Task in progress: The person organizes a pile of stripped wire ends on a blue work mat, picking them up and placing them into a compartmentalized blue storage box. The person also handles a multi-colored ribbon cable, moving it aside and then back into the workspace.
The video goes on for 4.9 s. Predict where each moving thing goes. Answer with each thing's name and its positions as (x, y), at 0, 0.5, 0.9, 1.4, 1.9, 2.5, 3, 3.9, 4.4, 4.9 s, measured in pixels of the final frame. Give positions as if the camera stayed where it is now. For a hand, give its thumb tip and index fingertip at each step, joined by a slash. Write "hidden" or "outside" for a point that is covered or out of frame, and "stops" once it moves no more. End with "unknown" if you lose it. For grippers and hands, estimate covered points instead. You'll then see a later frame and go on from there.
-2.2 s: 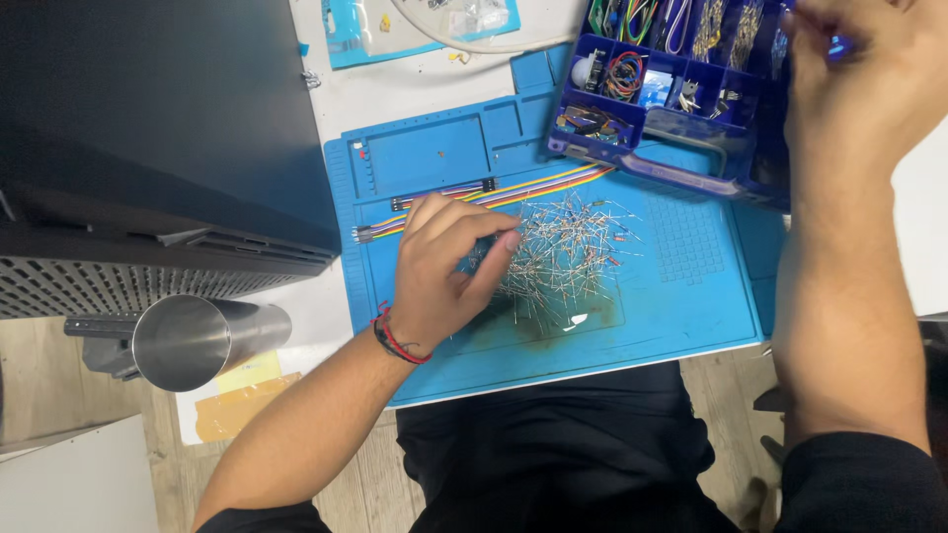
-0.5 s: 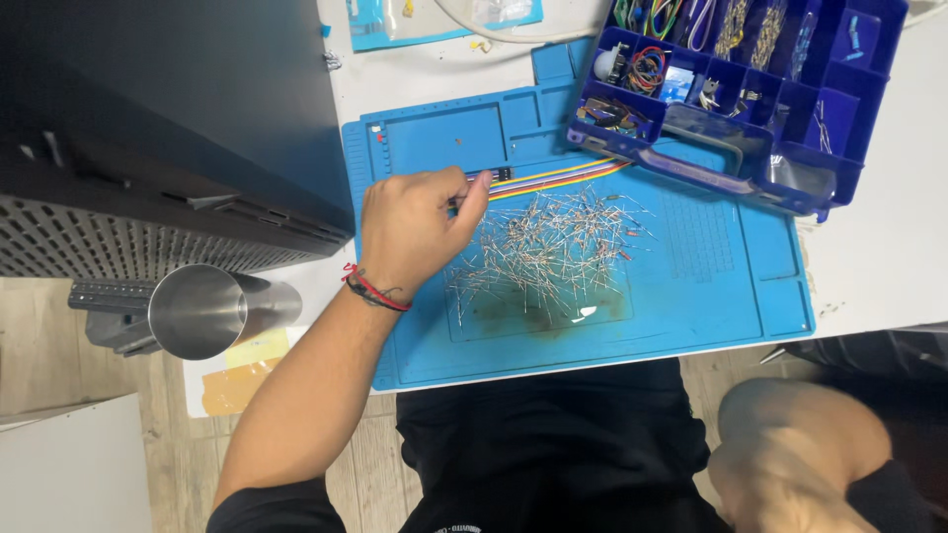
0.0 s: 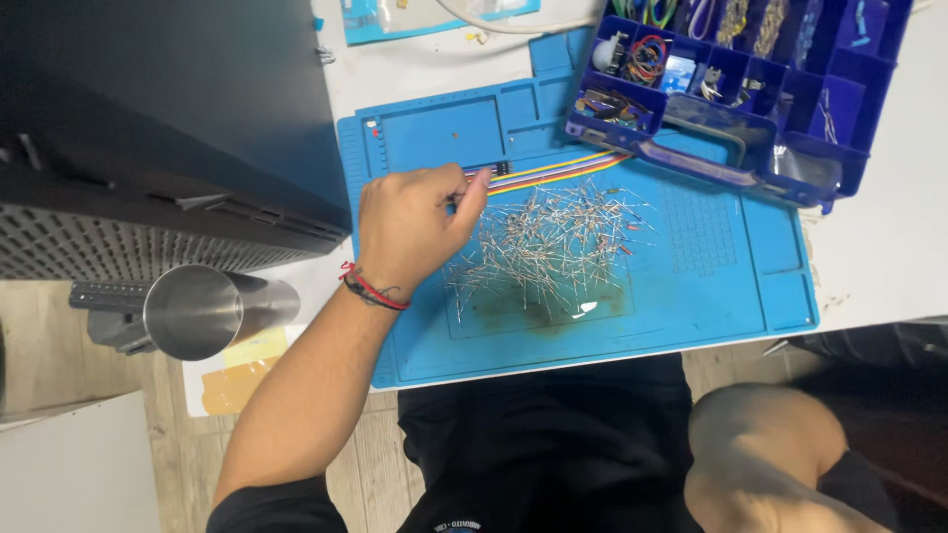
pile of thin wire-leaded components: (551, 244) (551, 244) (551, 244) (551, 244) (548, 242) (552, 230) (556, 238) (570, 231) (587, 229) (590, 228)
left hand: (483, 174)/(455, 212) (492, 180)/(459, 218) (503, 218)/(498, 192) (504, 214)/(498, 220) (431, 186)/(466, 188) (434, 201)/(459, 202) (438, 204)/(463, 204) (493, 228)/(513, 233) (558, 299)/(557, 288) (560, 245)/(555, 240)

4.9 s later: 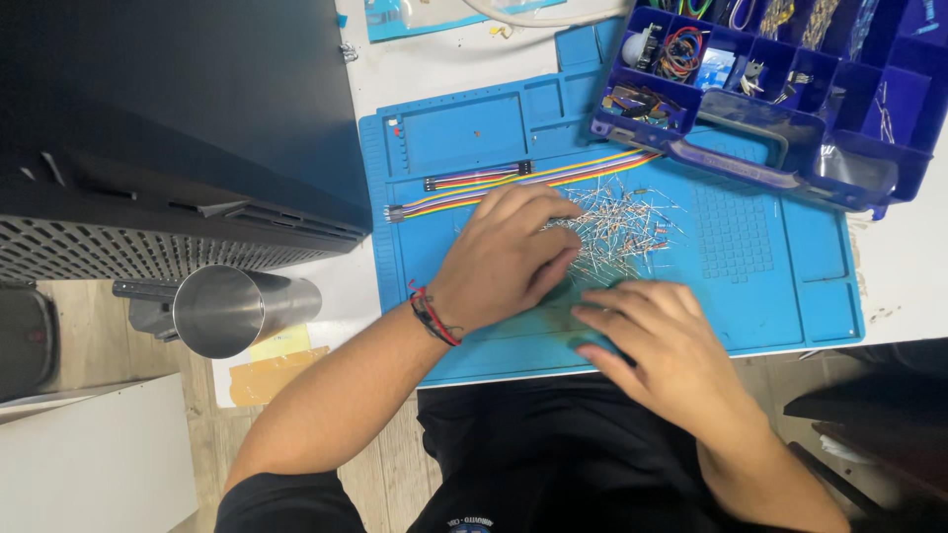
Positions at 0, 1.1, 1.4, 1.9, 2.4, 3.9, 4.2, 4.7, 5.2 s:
left hand: (579, 252)/(573, 246) (576, 290)/(577, 261) (566, 260)/(553, 252) (569, 263)/(560, 255) (571, 266)/(564, 255) (574, 254)/(569, 247) stops
right hand: (577, 354)/(576, 314) (635, 284)/(673, 226) (651, 277)/(667, 232) (646, 256)/(654, 247) (665, 245)/(666, 243) (668, 230)/(667, 212) (677, 224)/(677, 211) (664, 235)/(659, 215) (654, 244)/(661, 232)

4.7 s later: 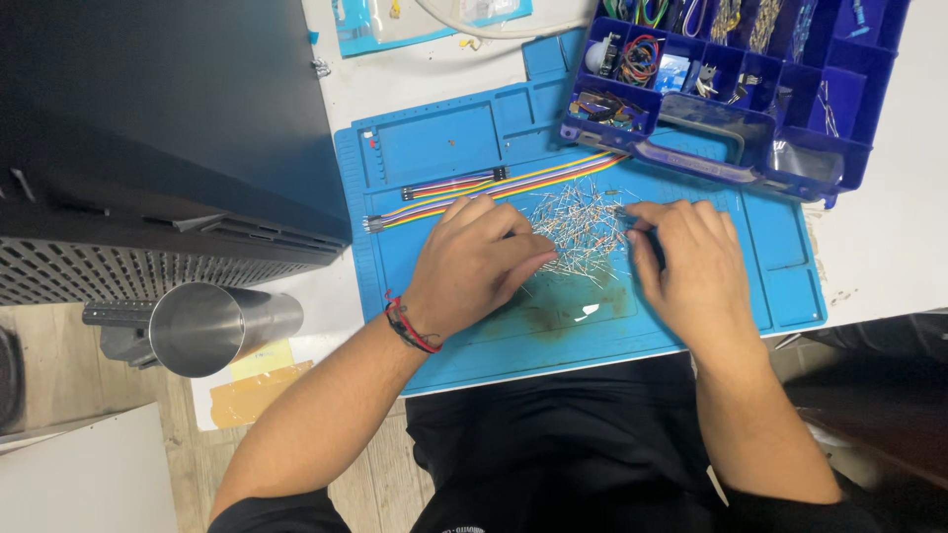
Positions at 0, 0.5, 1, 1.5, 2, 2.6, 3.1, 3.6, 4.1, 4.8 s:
small blue resistor: (622, 216) (622, 229) (627, 233) (890, 104) (865, 21) stops
small blue resistor: hidden hidden hidden hidden (548, 248) (534, 220) stops
left hand: (551, 254)/(548, 247) (549, 252)/(544, 247) (549, 253)/(543, 248) (552, 253)/(545, 250) (546, 249)/(545, 243) (528, 222)/(531, 218) (531, 230)/(530, 219) (527, 226)/(527, 217) (530, 230)/(527, 222) (527, 230)/(527, 228)
right hand: (636, 233)/(630, 213) (628, 242)/(633, 230) (634, 238)/(641, 235) (868, 113)/(862, 110) outside/(937, 106) (545, 221)/(544, 195) (538, 219)/(542, 220) stops

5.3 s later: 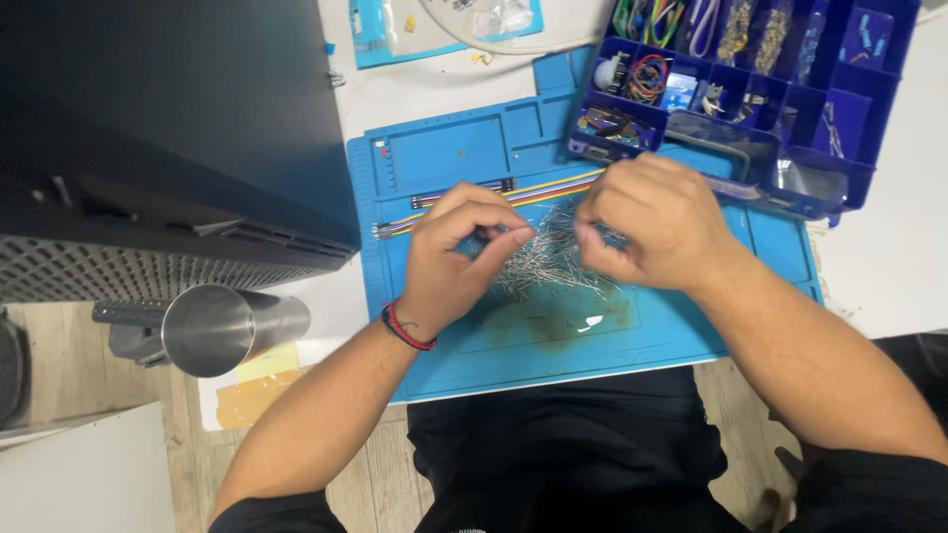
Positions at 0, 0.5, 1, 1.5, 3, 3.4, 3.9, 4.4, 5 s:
small blue resistor: (579, 222) (864, 26) hidden hidden hidden hidden hidden hidden hidden
left hand: (531, 230)/(527, 225) (532, 230)/(527, 227) (532, 231)/(528, 227) (529, 231)/(526, 228) (545, 251)/(552, 238) (538, 240)/(540, 229) (544, 247)/(542, 237) stops
right hand: (574, 218)/(590, 221) (860, 34)/(856, 57) (873, 25)/(876, 44) (603, 212)/(588, 192) (560, 235)/(556, 241) (556, 231)/(558, 229) (554, 238)/(557, 239) (555, 245)/(557, 243) (554, 247)/(557, 244)

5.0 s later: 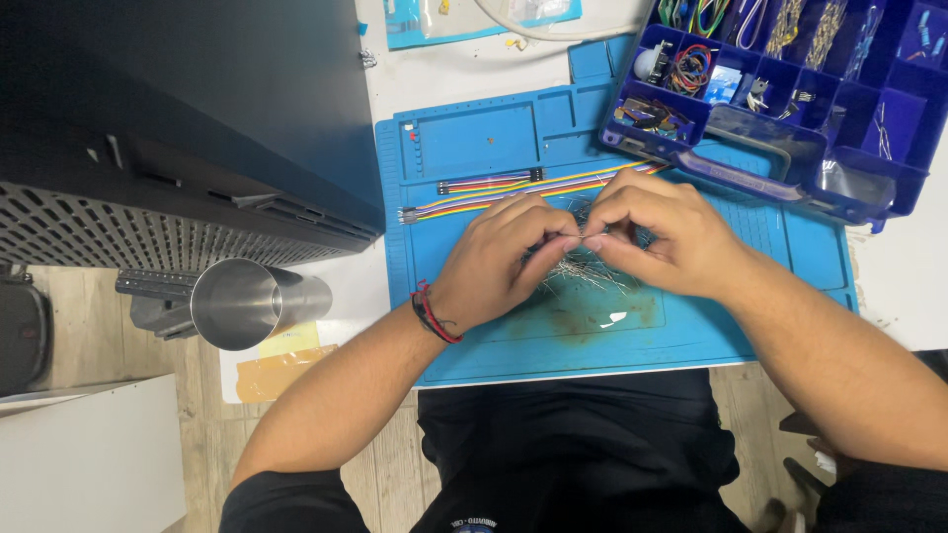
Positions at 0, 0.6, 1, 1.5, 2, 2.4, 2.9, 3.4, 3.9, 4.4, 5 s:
small dark wire-leaded component: (581, 237) (586, 215) (581, 218) (580, 225) stops
left hand: (573, 239)/(577, 233) (555, 215)/(564, 201) (547, 214)/(573, 212) (567, 228)/(575, 221) (565, 228)/(569, 224) (571, 231)/(575, 222) (570, 233)/(574, 220) (580, 243)/(584, 225) (571, 236)/(579, 230) (573, 237)/(580, 226) (571, 233)/(576, 218)
right hand: (587, 239)/(589, 237) (592, 214)/(596, 215) (592, 218)/(591, 218) (589, 218)/(591, 220) (591, 219)/(591, 222) (582, 225)/(585, 225) stops

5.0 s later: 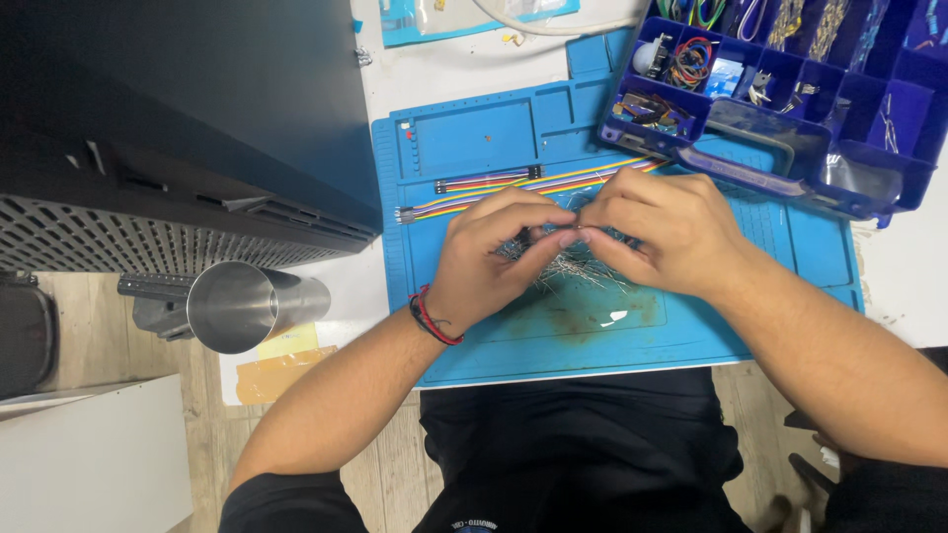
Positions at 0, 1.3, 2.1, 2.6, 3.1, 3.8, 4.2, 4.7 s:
small dark wire-leaded component: (578, 225) (817, 78) hidden hidden hidden hidden hidden hidden
small thin wire-leaded component: hidden (588, 214) (571, 222) (569, 226) (568, 227) (579, 237) stops
left hand: (570, 231)/(574, 216) (559, 226)/(582, 217) (565, 224)/(572, 219) (564, 227)/(566, 222) (564, 228)/(569, 223) (574, 242)/(583, 235) stops
right hand: (579, 223)/(585, 226) (806, 83)/(811, 96) (576, 221)/(575, 216) (571, 223)/(573, 221) (571, 224)/(577, 224) (576, 235)/(587, 231) stops

